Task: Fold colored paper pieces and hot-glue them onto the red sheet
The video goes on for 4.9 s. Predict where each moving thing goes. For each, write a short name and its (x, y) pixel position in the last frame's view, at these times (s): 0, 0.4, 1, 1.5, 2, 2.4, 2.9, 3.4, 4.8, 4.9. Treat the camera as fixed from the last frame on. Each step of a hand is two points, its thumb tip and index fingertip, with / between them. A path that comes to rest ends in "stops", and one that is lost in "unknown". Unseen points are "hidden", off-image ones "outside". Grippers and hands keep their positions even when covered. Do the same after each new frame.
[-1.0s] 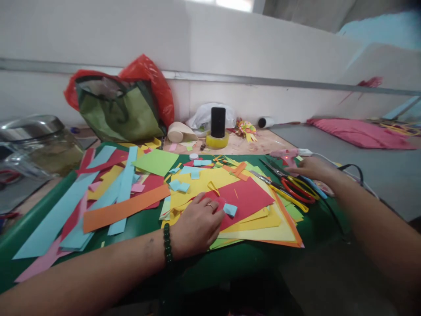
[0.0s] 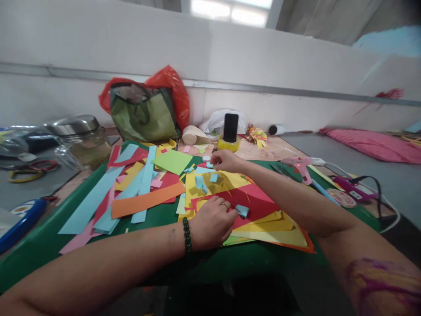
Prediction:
folded light blue paper piece: (214, 177) (212, 181) (247, 199) (245, 201) (243, 202) (243, 202) (243, 203) (241, 203) stops
left hand: (233, 221)/(230, 220) (233, 222)/(231, 219) (233, 218)/(231, 219) (233, 218)/(234, 213) (233, 218)/(238, 210) (234, 218)/(238, 208) (234, 218)/(238, 211) (232, 218)/(233, 213) stops
right hand: (216, 167)/(211, 167) (213, 178)/(210, 172) (245, 196)/(247, 193) (242, 199)/(241, 198) (241, 201)/(239, 200) (241, 201)/(238, 202) (242, 202)/(237, 204) (245, 206)/(239, 207) (245, 208)/(240, 213) (244, 208)/(239, 212)

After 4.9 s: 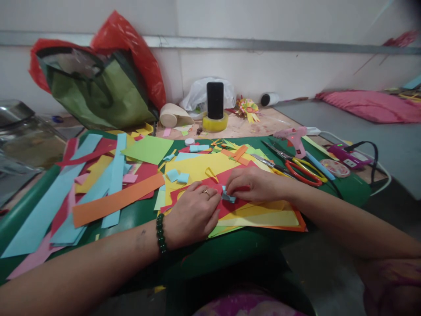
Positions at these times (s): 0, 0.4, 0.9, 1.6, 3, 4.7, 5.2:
red paper sheet: (234, 205) (234, 205) (234, 205) (234, 205) (210, 218) (227, 207) (220, 210)
folded light blue paper piece: (229, 199) (229, 199) (229, 199) (229, 199) (205, 186) (223, 198) (225, 200)
folded light blue paper piece: (226, 191) (229, 189) (227, 190) (229, 188) (204, 179) (227, 191) (227, 193)
left hand: (219, 208)/(220, 204) (220, 207)/(221, 204) (219, 208)/(220, 203) (219, 207)/(221, 205) (228, 206)/(223, 178) (206, 193)/(214, 194) (205, 197)/(225, 195)
right hand: (231, 194)/(225, 200) (242, 182)/(228, 187) (234, 189)/(224, 198) (243, 178)/(225, 182) (220, 184)/(215, 187) (307, 140)/(308, 142) unknown

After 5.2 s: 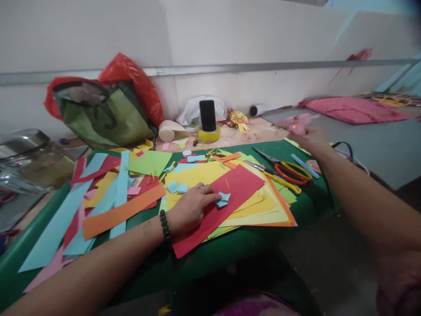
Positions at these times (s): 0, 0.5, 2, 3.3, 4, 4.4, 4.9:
pink hot glue gun: hidden hidden (245, 178) hidden (272, 143) stops
folded light blue paper piece: (183, 188) (183, 188) (183, 188) (183, 188) (181, 185) (196, 186) (218, 189)
left hand: (204, 203)/(222, 200) (203, 204)/(218, 202) (206, 205)/(215, 208) (209, 207)/(212, 212) (206, 209)/(209, 211) (208, 207)/(214, 206) (207, 206)/(214, 207)

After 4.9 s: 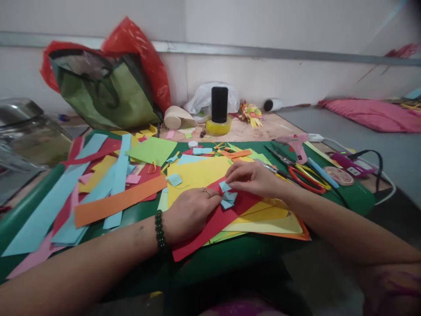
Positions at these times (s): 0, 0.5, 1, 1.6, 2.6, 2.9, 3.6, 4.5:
folded light blue paper piece: (228, 205) (228, 205) (228, 205) (228, 205) (228, 205) (228, 205) (228, 205) (215, 205)
folded light blue paper piece: (230, 197) (230, 197) (230, 197) (230, 197) (230, 197) (230, 197) (230, 197) (224, 205)
folded light blue paper piece: (225, 187) (228, 190) (228, 193) (227, 194) (227, 191) (226, 191) (229, 190) (230, 199)
left hand: (211, 204)/(218, 206) (211, 204)/(218, 206) (210, 205)/(218, 206) (212, 204)/(221, 205) (212, 204)/(220, 205) (214, 205)/(223, 204) (206, 205)/(215, 204) (209, 198)/(218, 194)
right hand: (229, 185)/(226, 188) (229, 186)/(226, 189) (229, 188)/(225, 193) (226, 189)/(225, 195) (237, 185)/(229, 193) (231, 191)/(224, 200) (237, 178)/(230, 182) (229, 186)/(226, 186)

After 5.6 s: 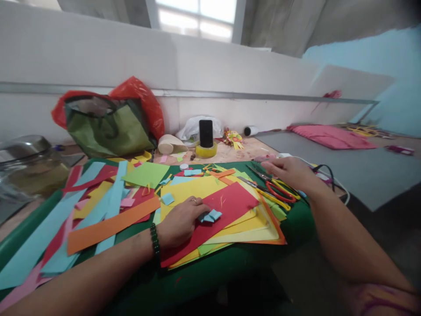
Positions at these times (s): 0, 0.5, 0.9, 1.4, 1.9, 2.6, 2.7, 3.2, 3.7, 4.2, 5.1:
pink hot glue gun: (270, 159) (272, 158) (261, 171) (239, 196) (239, 199) (239, 196) (240, 186) (269, 152) (264, 156) (258, 163) (258, 163)
red paper sheet: (217, 213) (210, 224) stops
folded light blue paper piece: (189, 173) (189, 173) (189, 173) (189, 173) (189, 173) (189, 173) (189, 173) (189, 173) (189, 173) (184, 174) (214, 208)
right hand: (260, 169)/(268, 179) (266, 163)/(276, 167) unknown

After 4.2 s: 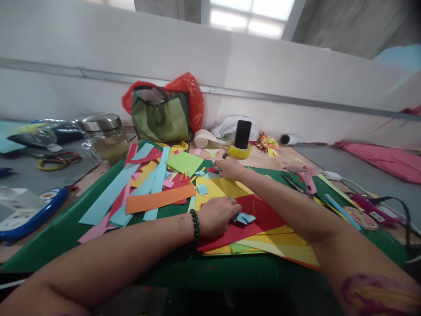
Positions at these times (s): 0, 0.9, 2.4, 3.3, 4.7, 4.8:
folded light blue paper piece: (215, 169) (248, 208) (249, 208) (249, 207) (248, 211) (248, 211)
right hand: (220, 170)/(215, 166) (249, 208)/(248, 209) (265, 204)/(246, 214) (261, 211)/(247, 219) (257, 211)/(249, 214) (256, 212)/(249, 215)

